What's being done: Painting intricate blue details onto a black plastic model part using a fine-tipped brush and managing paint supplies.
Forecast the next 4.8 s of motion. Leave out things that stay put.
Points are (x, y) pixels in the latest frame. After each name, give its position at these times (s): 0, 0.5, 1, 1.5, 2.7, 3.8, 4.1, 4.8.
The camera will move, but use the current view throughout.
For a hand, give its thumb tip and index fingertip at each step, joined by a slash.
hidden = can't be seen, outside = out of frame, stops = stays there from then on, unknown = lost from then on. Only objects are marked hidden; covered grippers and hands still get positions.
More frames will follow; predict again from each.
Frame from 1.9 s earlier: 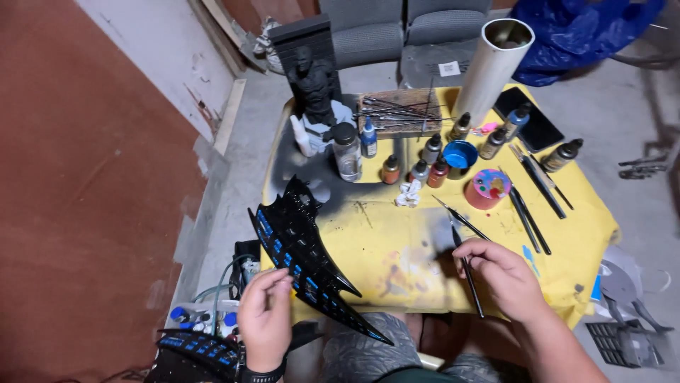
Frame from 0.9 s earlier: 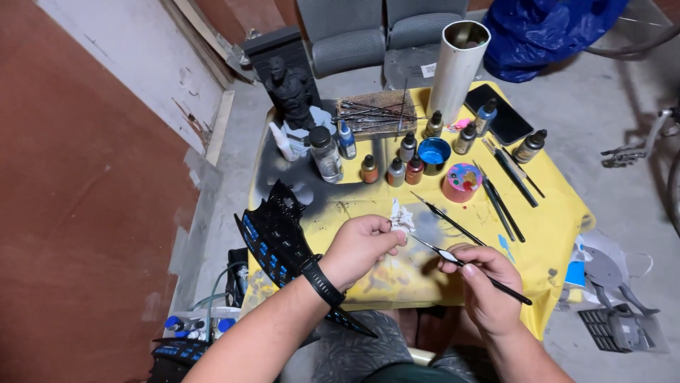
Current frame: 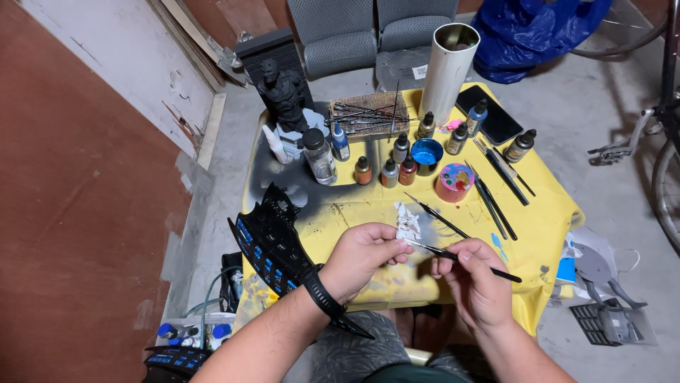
black wing-shaped model part with blue details: (278, 249) (278, 249) (278, 249) (278, 249) (273, 257) (379, 277) (402, 285) (399, 290)
black fine-tipped paintbrush: (463, 260) (470, 261) (510, 190) (496, 169) (496, 171) (464, 282) (462, 282) (435, 284)
crumpled white tissue: (407, 222) (396, 216) (395, 194) stops
left hand: (406, 245)/(406, 245) (399, 236)/(392, 240) (379, 215)/(370, 194) (225, 251)/(225, 242) (228, 239)/(231, 237) (332, 255)/(341, 259) (355, 262)/(349, 247) (356, 256)/(352, 248)
right hand: (460, 254)/(450, 253) (468, 255)/(459, 253) (490, 182)/(493, 177) (482, 163)/(482, 171) (505, 165)/(501, 169) (426, 268)/(428, 260) (422, 260)/(422, 255) (416, 279)/(402, 266)

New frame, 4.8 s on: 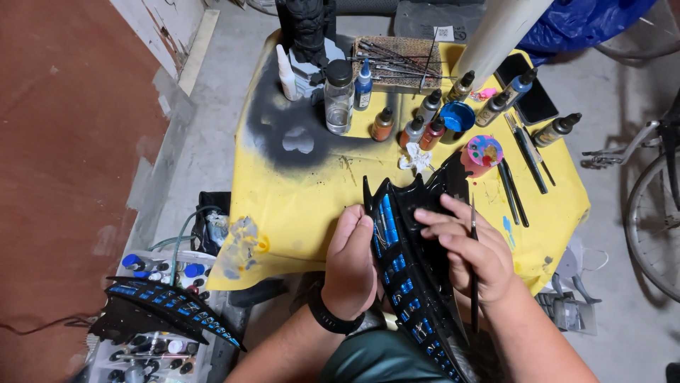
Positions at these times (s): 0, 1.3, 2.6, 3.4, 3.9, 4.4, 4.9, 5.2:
black fine-tipped paintbrush: (474, 266) (508, 284) (502, 287) (495, 284) (490, 283) (498, 293) (501, 300) (504, 301)
left hand: (368, 218)/(362, 209) (363, 223)/(363, 231) (364, 227)/(367, 234) (362, 225)/(356, 239) (360, 226)/(372, 216) (361, 232)/(373, 223) (363, 237)/(371, 238) (362, 237)/(364, 243)
right hand: (451, 257)/(436, 240) (475, 261)/(473, 243) (461, 257)/(457, 246) (450, 248)/(452, 244) (447, 251)/(449, 245) (452, 258)/(453, 255) (454, 262)/(455, 259) (457, 265)/(456, 262)

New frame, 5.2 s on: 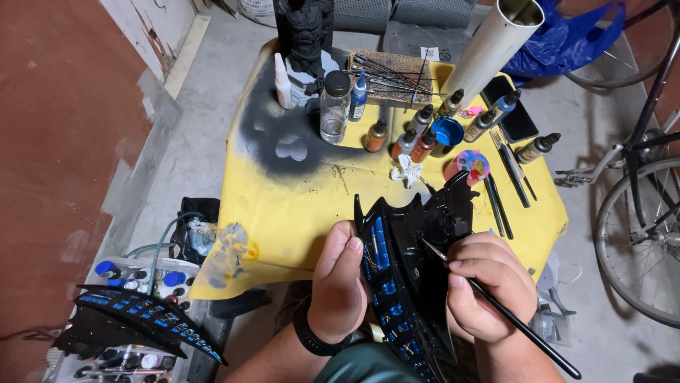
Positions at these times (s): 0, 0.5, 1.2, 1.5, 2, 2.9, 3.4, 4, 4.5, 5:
black wing-shaped model part with blue details: (409, 277) (407, 273) (406, 265) (406, 266) (407, 266) (405, 264) (404, 262) (412, 269) (367, 251) (301, 229)
black fine-tipped paintbrush: (499, 306) (499, 301) (484, 294) (486, 292) (488, 276) (513, 249) (510, 239) (503, 259) (550, 248) (518, 232)
left hand: (358, 243)/(360, 250) (355, 237)/(365, 226) (354, 227)/(345, 215) (354, 227)/(344, 216) (356, 225)/(365, 214) (353, 216)/(339, 208) (354, 216)/(338, 211) (362, 236)/(355, 251) (320, 241)/(314, 223) (237, 218)/(244, 197)
right hand: (454, 271)/(453, 268) (451, 267)/(453, 263) (443, 255)/(442, 253) (445, 253)/(444, 252) (445, 244)/(447, 244) (468, 232)/(469, 229) (467, 225)/(471, 223) (459, 240)/(458, 237) (516, 227)/(524, 225) (498, 218)/(500, 213)

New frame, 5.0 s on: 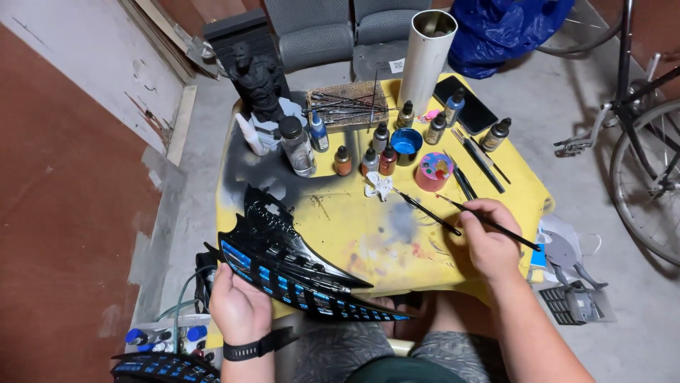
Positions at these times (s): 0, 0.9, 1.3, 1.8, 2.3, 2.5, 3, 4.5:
black wing-shaped model part with blue details: (287, 264) (289, 265) (275, 262) (280, 258) (289, 253) (287, 248) (275, 249) (278, 249)
black fine-tipped paintbrush: (488, 221) (429, 218) (424, 218) (421, 218) (434, 222) stops
left hand: (225, 267)/(229, 247) (221, 262)/(221, 255) (220, 270)/(229, 259) (212, 270)/(222, 245) (235, 267)/(237, 253) (237, 261)/(242, 249) (225, 257)/(226, 233) (230, 259)/(232, 246)
right hand: (466, 212)/(466, 207) (408, 211)/(405, 204) (405, 208)/(402, 206) (402, 210)/(399, 207) (413, 211)/(410, 208) (416, 212)/(412, 208) stops

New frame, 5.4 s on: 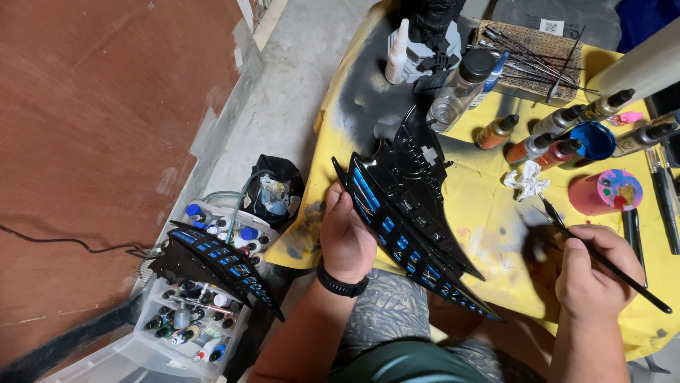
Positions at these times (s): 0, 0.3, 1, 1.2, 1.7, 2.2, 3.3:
left hand: (348, 196)/(354, 171) (345, 196)/(354, 175) (346, 197)/(353, 169) (343, 195)/(349, 169) (343, 192)/(355, 165) (341, 192)/(351, 163) (329, 194)/(345, 173)

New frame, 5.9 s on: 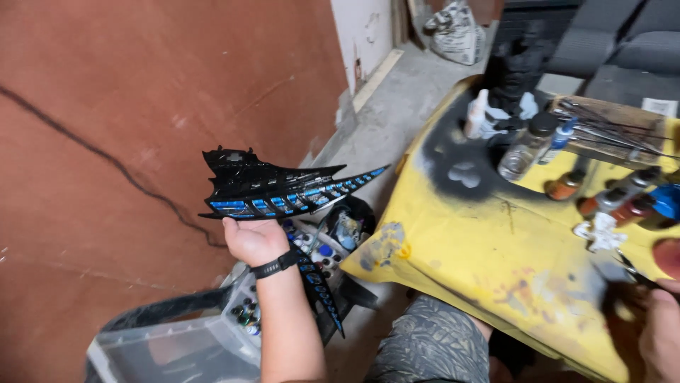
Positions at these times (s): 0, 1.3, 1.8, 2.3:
black wing-shaped model part with blue details: (274, 188) (436, 216) (447, 226) (463, 231)
black fine-tipped paintbrush: (650, 283) (647, 295) (604, 273) (607, 277)
left hand: (225, 220)/(226, 193) (392, 183)/(397, 171) (402, 209)/(399, 193) (399, 240)/(405, 224)
right hand: (657, 296)/(656, 280) (655, 303)/(666, 302) (633, 301)/(626, 289) outside

